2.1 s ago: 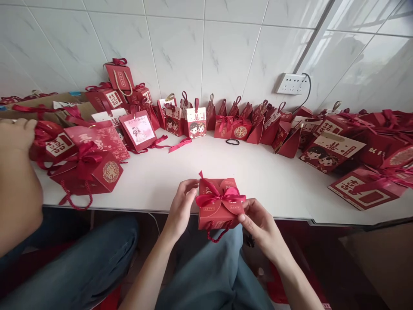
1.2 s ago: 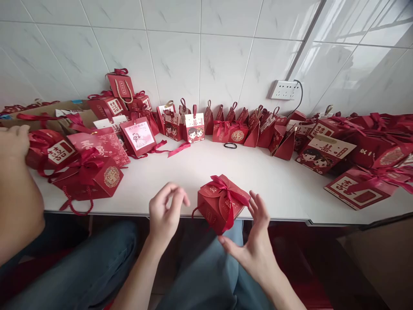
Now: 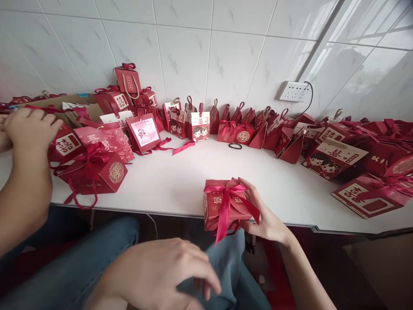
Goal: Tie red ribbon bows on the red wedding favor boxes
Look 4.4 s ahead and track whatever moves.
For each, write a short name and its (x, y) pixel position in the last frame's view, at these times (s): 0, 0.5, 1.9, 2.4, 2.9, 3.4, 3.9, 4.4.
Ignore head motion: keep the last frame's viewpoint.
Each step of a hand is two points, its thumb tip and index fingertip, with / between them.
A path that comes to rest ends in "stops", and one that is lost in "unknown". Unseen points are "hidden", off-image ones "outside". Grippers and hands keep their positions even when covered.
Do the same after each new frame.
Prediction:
left hand: (210, 307)/(224, 303) (239, 177)/(231, 189) (206, 181)/(193, 198) (210, 196)/(200, 211) (210, 188)/(203, 203) (213, 196)/(213, 197) (211, 189)/(212, 196) (210, 190)/(209, 194)
right hand: (240, 220)/(239, 178) (252, 209)/(251, 207) (238, 171)/(246, 190) (230, 178)/(238, 189) (242, 181)/(249, 197) (237, 177)/(245, 194) (241, 183)/(249, 199) (182, 274)/(169, 237)

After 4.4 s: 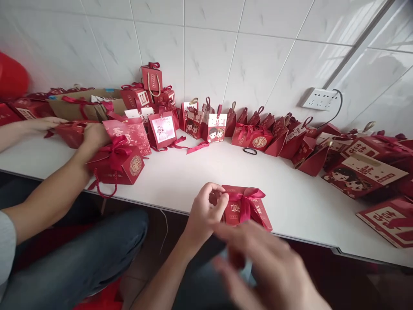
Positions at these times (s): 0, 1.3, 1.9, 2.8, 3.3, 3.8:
red favor box with gold lettering and bow: (245, 209) (248, 213) (266, 215) (315, 241) (326, 247) (311, 250)
left hand: (229, 197)/(227, 201) (225, 187)/(217, 202) (269, 230)/(276, 233) (322, 280)/(367, 297) (347, 294)/outside (266, 198)/(255, 204)
right hand: (209, 283)/(199, 242) (283, 226)/(265, 194) (259, 235)/(298, 197) (300, 260)/(389, 233) (304, 264)/(398, 241) (306, 267)/(382, 236)

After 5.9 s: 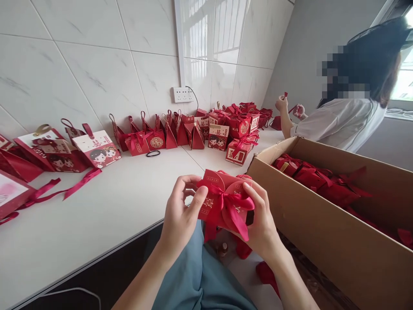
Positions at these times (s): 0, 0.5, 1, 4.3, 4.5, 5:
red favor box with gold lettering and bow: (225, 202) (231, 200) (258, 184) hidden hidden hidden
left hand: (203, 186)/(202, 183) (236, 225)/(245, 229) (210, 174)/(209, 178) (214, 216)/(214, 195) (179, 229)/(184, 212) unknown
right hand: (228, 212)/(247, 183) (234, 214)/(258, 185) (268, 196)/(275, 167) (231, 158)/(232, 154) (190, 182)/(190, 182) (130, 204)/(134, 210)

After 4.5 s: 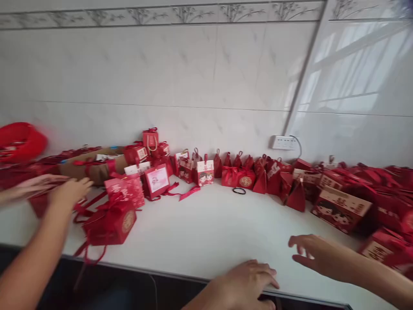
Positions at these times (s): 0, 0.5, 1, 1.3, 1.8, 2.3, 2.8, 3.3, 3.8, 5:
red favor box with round gold emblem: (111, 225) (112, 223) (149, 215) (227, 191) (231, 204) (233, 202) (233, 200) (231, 194) (231, 192) (233, 189)
red satin ribbon: (111, 211) (112, 209) (151, 212) (227, 187) (234, 204) (236, 200) (234, 198) (232, 191) (231, 189) (239, 171)
left hand: outside/(280, 289) (124, 226)/(83, 223) (160, 222)/(125, 209) (230, 203)/(213, 184) (220, 192)/(218, 186) (224, 194)/(221, 196) (222, 195)/(221, 195) (222, 194)/(221, 194) (185, 183)/(180, 180) (231, 157)/(237, 153)
right hand: (293, 249)/(289, 248) (222, 231)/(221, 238) (220, 230)/(219, 236) (236, 194)/(232, 190) (242, 196)/(242, 193) (244, 192)/(239, 192) (246, 194)/(243, 194) (237, 197)/(243, 205) (271, 185)/(274, 191) (251, 153)/(250, 169)

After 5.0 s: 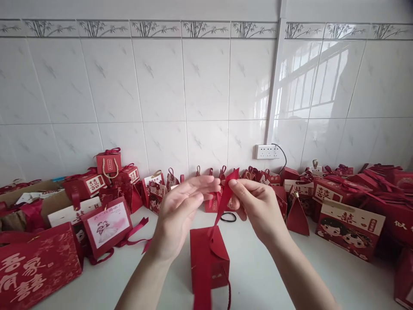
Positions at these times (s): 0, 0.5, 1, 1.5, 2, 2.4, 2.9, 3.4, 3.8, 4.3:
red favor box with round gold emblem: (209, 258) (211, 257) (212, 269) (217, 274) (217, 274) (218, 276) (222, 278) (219, 280) (221, 283) (222, 282)
red satin ribbon: (219, 211) (208, 266) (217, 245) (215, 257) (217, 254) (217, 260) (221, 261) (215, 259) (214, 255) (215, 253)
left hand: (202, 190)/(212, 180) (201, 244)/(193, 247) (198, 242)/(196, 246) (189, 262)/(196, 263) (203, 252)/(193, 264) (202, 266)/(197, 284) (202, 265)/(192, 284) (204, 263)/(196, 276) (208, 261)/(208, 257) (211, 260)/(213, 262)
right hand: (232, 179)/(235, 205) (208, 241)/(231, 241) (233, 241)/(229, 241) (228, 263)/(245, 263) (231, 247)/(244, 261) (237, 260)/(250, 265) (241, 260)/(253, 264) (220, 251)/(218, 255) (221, 252)/(217, 253) (218, 248)/(220, 246)

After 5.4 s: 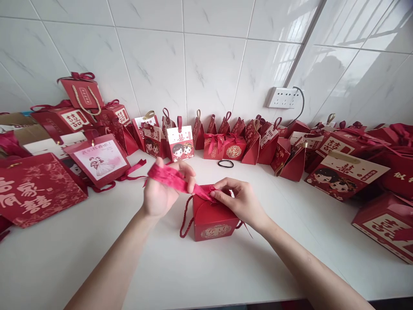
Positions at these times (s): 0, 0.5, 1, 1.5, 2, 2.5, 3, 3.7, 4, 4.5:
red satin ribbon: (187, 183) (195, 206) (199, 207) (204, 199) (209, 193) (208, 194) (207, 194) (209, 194) (211, 194) (214, 195)
left hand: (167, 153)/(190, 178) (152, 151)/(152, 165) (198, 208)/(183, 212) (200, 199)/(187, 207) (203, 190)/(206, 196) (208, 188)/(208, 198) (207, 182)/(208, 185) (206, 189)/(207, 189) (208, 191)/(208, 192) (215, 197)/(215, 203)
right hand: (211, 189)/(211, 194) (212, 191)/(212, 195) (212, 191)/(211, 195) (211, 191)/(210, 195) (212, 191)/(208, 193) (211, 196)/(203, 200) (208, 197)/(206, 207) (211, 194)/(207, 199) (214, 192)/(218, 194) (217, 191)/(219, 194)

